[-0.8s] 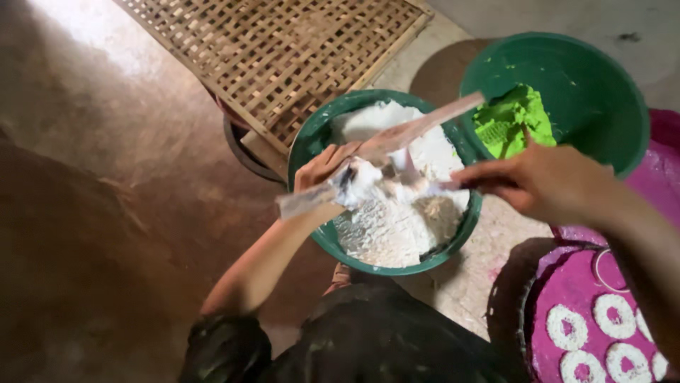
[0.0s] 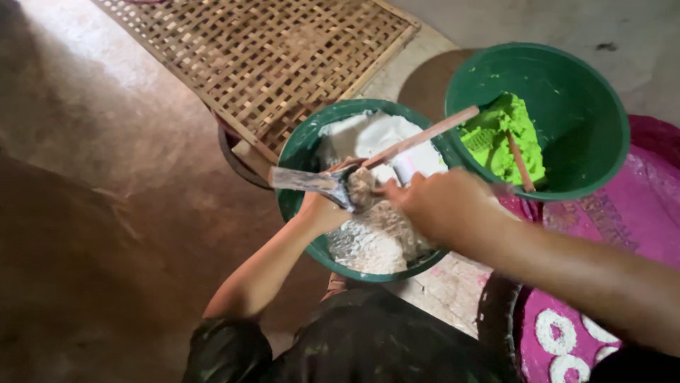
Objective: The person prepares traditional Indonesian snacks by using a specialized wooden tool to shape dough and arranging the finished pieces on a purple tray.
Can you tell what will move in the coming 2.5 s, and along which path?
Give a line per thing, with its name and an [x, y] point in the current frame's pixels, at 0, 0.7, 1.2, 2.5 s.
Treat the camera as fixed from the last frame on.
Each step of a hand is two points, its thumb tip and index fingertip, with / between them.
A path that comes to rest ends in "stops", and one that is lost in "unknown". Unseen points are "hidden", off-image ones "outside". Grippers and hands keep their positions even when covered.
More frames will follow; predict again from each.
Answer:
wooden lever dough press: [351, 181] [335, 142] [343, 162] [316, 138]
spoon coated in white dough: [379, 191] [386, 214] [426, 201] [353, 188]
left hand: [368, 203]/[364, 171] [351, 158]/[339, 129] [355, 172]/[351, 137] [326, 151]/[320, 127]
right hand: [420, 198]/[401, 181] [417, 235]/[401, 202] [443, 214]/[428, 195] [371, 217]/[362, 184]

